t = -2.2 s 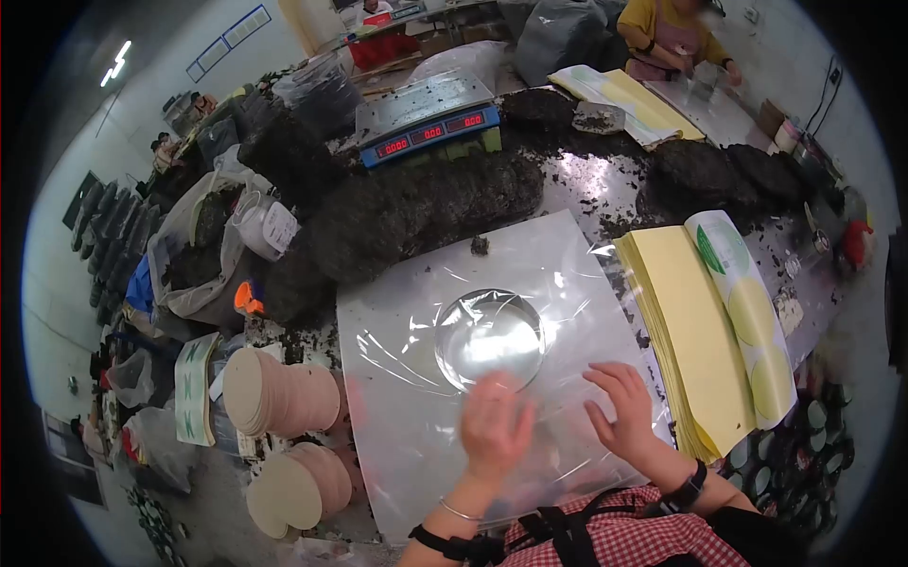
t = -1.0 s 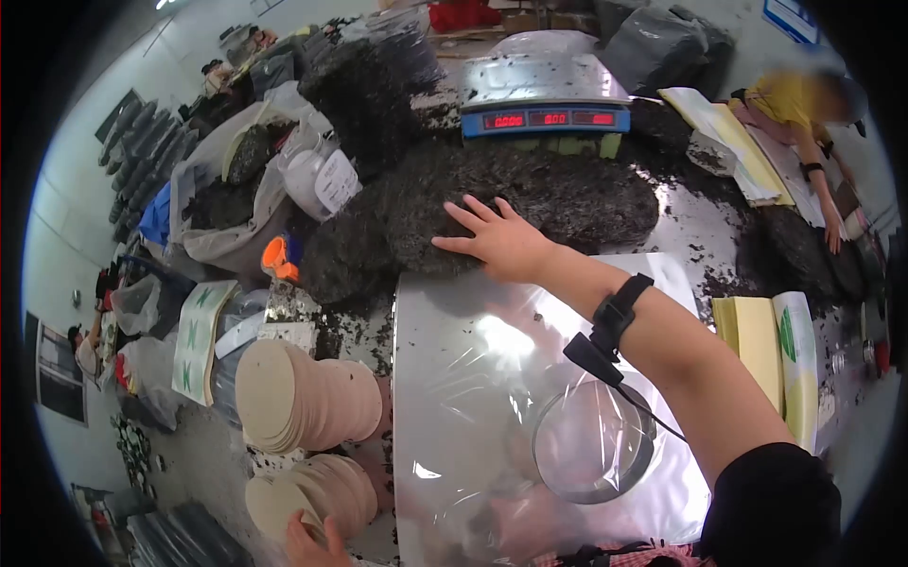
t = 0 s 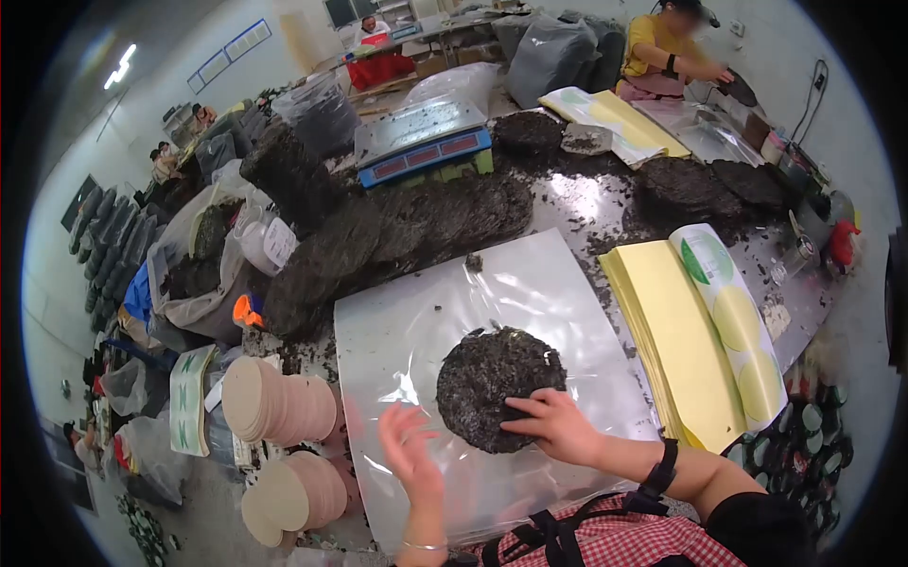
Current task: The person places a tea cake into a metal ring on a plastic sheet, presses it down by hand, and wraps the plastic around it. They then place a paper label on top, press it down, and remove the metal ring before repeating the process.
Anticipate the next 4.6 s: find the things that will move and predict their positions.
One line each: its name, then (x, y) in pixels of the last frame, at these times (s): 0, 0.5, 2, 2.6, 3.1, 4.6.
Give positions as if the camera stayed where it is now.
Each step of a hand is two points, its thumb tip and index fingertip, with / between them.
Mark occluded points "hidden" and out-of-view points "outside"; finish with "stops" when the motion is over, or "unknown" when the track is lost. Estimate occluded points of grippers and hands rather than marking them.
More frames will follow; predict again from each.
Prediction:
dark round tea cake: hidden hidden (568, 386) (579, 391) (578, 401) (555, 387)
left hand: (454, 430)/(425, 404) (499, 422)/(476, 361) (819, 244)/(811, 132) (800, 248)/(781, 145) (810, 247)/(817, 120) (631, 486)/(643, 448)
right hand: (538, 433)/(508, 419) (523, 431)/(489, 365) (563, 442)/(551, 419) (568, 448)/(560, 431) (568, 448)/(561, 434) (598, 438)/(585, 412)

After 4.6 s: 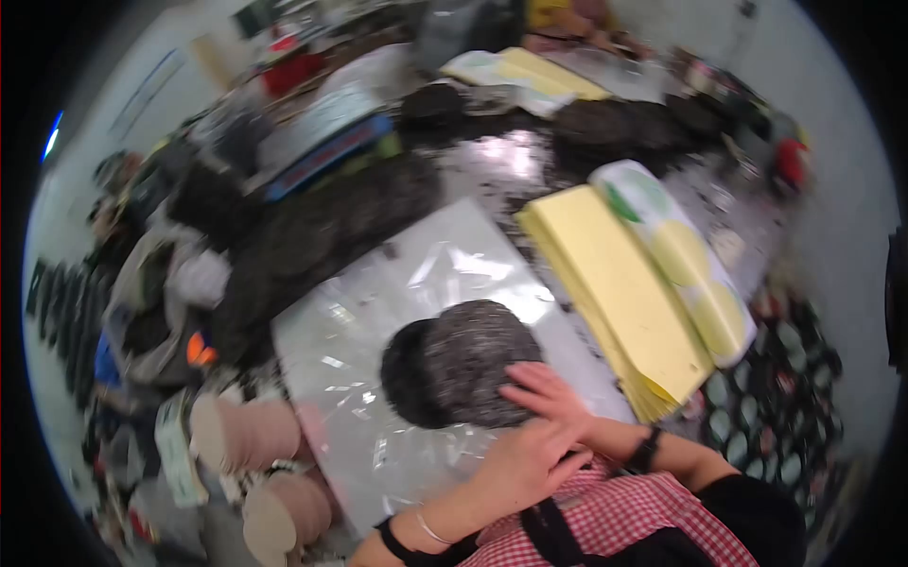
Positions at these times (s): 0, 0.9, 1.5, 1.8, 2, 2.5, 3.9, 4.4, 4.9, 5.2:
dark round tea cake: (482, 363) (430, 373) (431, 369) (430, 369) (430, 370) (430, 374) (440, 359) (436, 370) stops
left hand: (579, 457)/(582, 415) (462, 379)/(447, 335) (462, 386)/(441, 340) (462, 382)/(441, 339) (462, 384)/(441, 339) (458, 387)/(447, 339) (463, 401)/(448, 346) stops
right hand: (541, 407)/(519, 383) (476, 414)/(459, 400) (476, 344)/(468, 290) (584, 67)/(630, 24) (572, 73)/(611, 25) (468, 407)/(460, 388) (531, 103)/(564, 50) (572, 76)/(615, 40) (572, 95)/(612, 57) (568, 102)/(603, 64)

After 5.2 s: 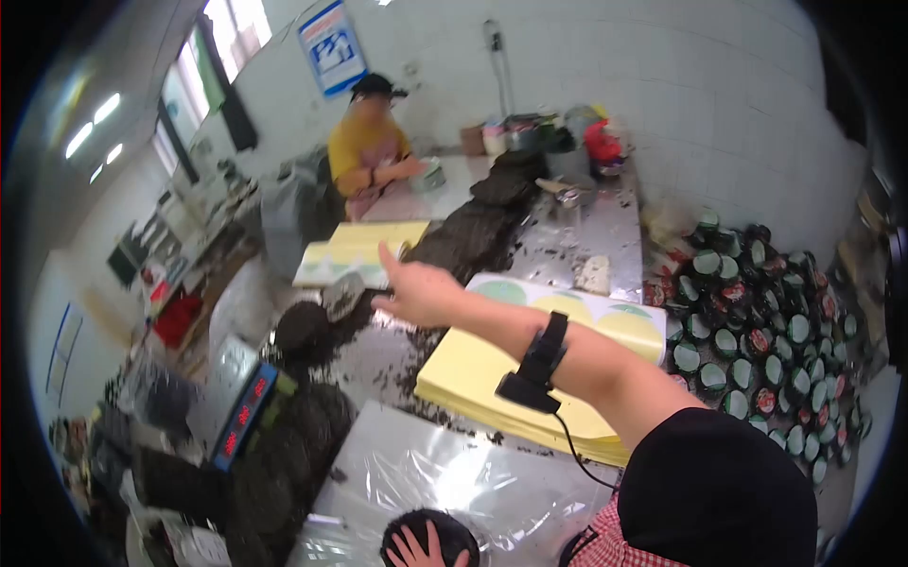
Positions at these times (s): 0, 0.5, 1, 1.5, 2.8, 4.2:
clear plastic sheet: (447, 507) (447, 507) (447, 507) (447, 507) (417, 545) (431, 555)
left hand: (465, 551)/(426, 523) (467, 550)/(424, 521) (479, 545)/(436, 514) (471, 543)/(429, 515) (424, 546)/(432, 562) (455, 559)/(421, 542)
right hand: (379, 305)/(387, 246) (420, 517)/(411, 510) (376, 485)/(385, 473) (587, 546)/(577, 550) (442, 536)/(407, 508) (451, 551)/(444, 547)

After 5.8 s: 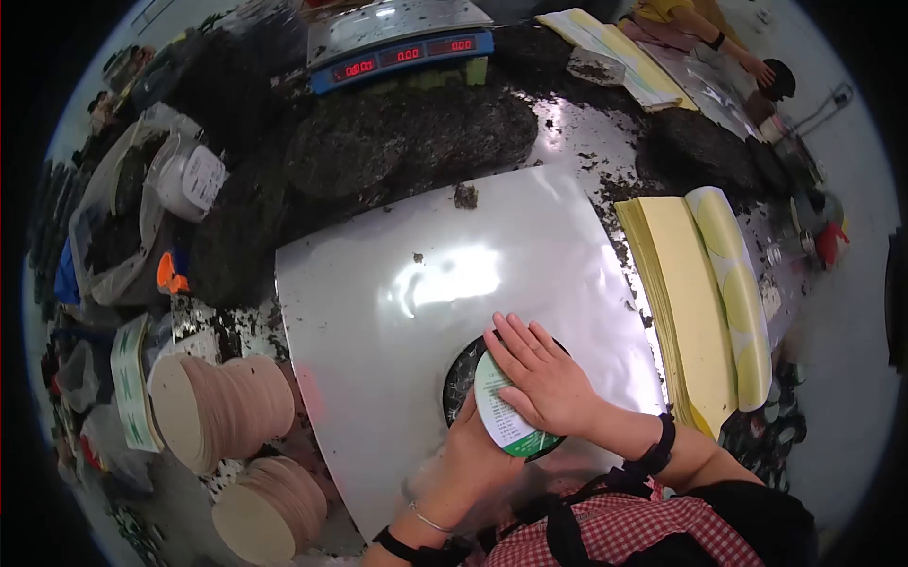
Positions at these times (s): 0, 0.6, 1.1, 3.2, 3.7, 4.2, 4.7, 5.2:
metal ring: (506, 395) (495, 403) (684, 485) (505, 346) stops
clear plastic sheet: (506, 395) (493, 420) (519, 439) hidden hidden hidden hidden hidden
dark round tea cake: (506, 395) (493, 420) (519, 439) hidden hidden hidden hidden hidden
round green and white label: (518, 400) (494, 413) (517, 437) hidden hidden hidden hidden hidden
clear plastic sheet: hidden hidden hidden (511, 328) (478, 361) (469, 347) stops
round cardboard disc: hidden hidden hidden hidden (259, 531) (250, 525) (236, 541) hidden
dark round tea cake: hidden hidden hidden hidden (343, 146) (343, 146) (349, 138) (519, 357)
left hand: (531, 427)/(527, 391) (416, 389)/(433, 363) (549, 439)/(497, 405) (679, 399)/(687, 390) (455, 505)/(417, 488) (281, 529)/(262, 533) outside (461, 423)/(422, 398)
right hand: (505, 395)/(494, 332) (461, 453)/(437, 407) (645, 444)/(615, 434) (522, 497)/(496, 485) (617, 449)/(616, 415) (512, 240)/(501, 217) (384, 149)/(341, 123) (573, 391)/(526, 388)

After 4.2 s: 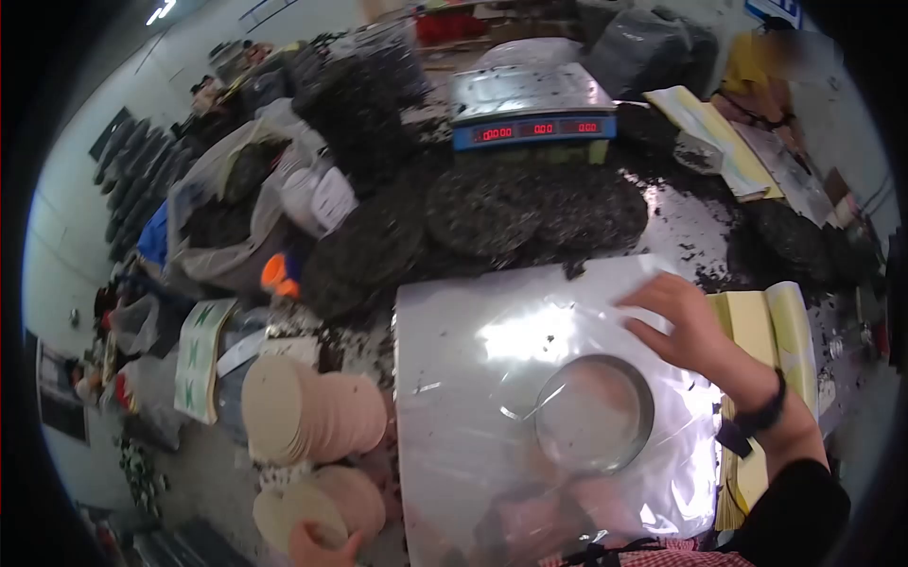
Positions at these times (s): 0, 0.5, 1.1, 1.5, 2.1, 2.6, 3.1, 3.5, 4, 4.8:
clear plastic sheet: (553, 411) (553, 411) (553, 411) (553, 411) (553, 411) (553, 411) (553, 411) (553, 411) (563, 402) (575, 354)
dark round tea cake: (482, 211) (496, 206) (619, 422) (601, 415) (599, 390) (639, 411) hidden hidden hidden hidden
dark round tea cake: hidden hidden (489, 208) (489, 208) (489, 208) (536, 212) (597, 407) (586, 411) (583, 403) (602, 397)
left hand: (340, 531)/(317, 530) outside/(264, 553) (553, 471)/(526, 444) (576, 459)/(568, 376) (611, 411)/(594, 357) (450, 392)/(468, 347) (628, 423)/(638, 377) (615, 435)/(618, 380) (618, 434)/(626, 381) (622, 461)/(600, 427)
right hand: (630, 327)/(624, 307) (524, 221)/(490, 189) (647, 458)/(614, 449) (608, 456)/(591, 379) (582, 329)/(568, 308) (631, 304)/(606, 269) (627, 470)/(606, 452) (625, 442)/(630, 422) (677, 487)/(689, 482) (584, 456)/(601, 433)

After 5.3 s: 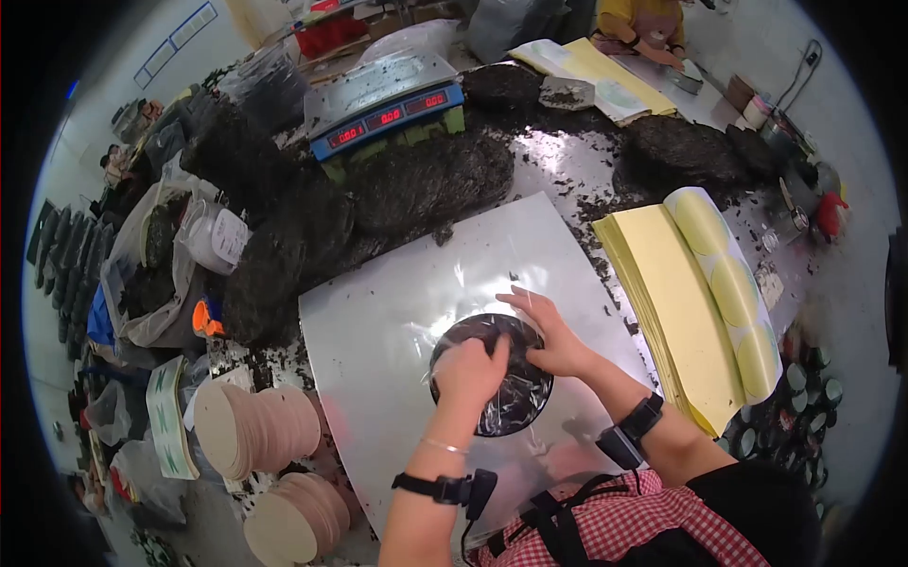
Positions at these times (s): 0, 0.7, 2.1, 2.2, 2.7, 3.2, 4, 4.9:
metal ring: (492, 374) (492, 374) (492, 374) (492, 374) (492, 374) (492, 374) (654, 451) (740, 444)
clear plastic sheet: (492, 354) (502, 389) (468, 368) (471, 374) (498, 382) (501, 395) (493, 402) hidden
dark round tea cake: (492, 374) (501, 385) (487, 374) (490, 379) (500, 382) (497, 392) (499, 414) hidden
round green and white label: hidden hidden (759, 352) (795, 355) (502, 377) (500, 389) (504, 425) hidden
left hand: (502, 347)/(483, 362) (492, 387)/(498, 358) (506, 388)/(509, 347) (510, 387)/(523, 352) (532, 405)/(520, 366) (492, 466)/(482, 421) (615, 494)/(604, 434) (518, 405)/(548, 394)
right hand: (516, 355)/(510, 301) (500, 393)/(498, 351) (765, 373)/(765, 369) (799, 382)/(796, 384) (521, 433)/(511, 378) (489, 386)/(475, 341) (535, 456)/(506, 432) (776, 427)/(741, 399)

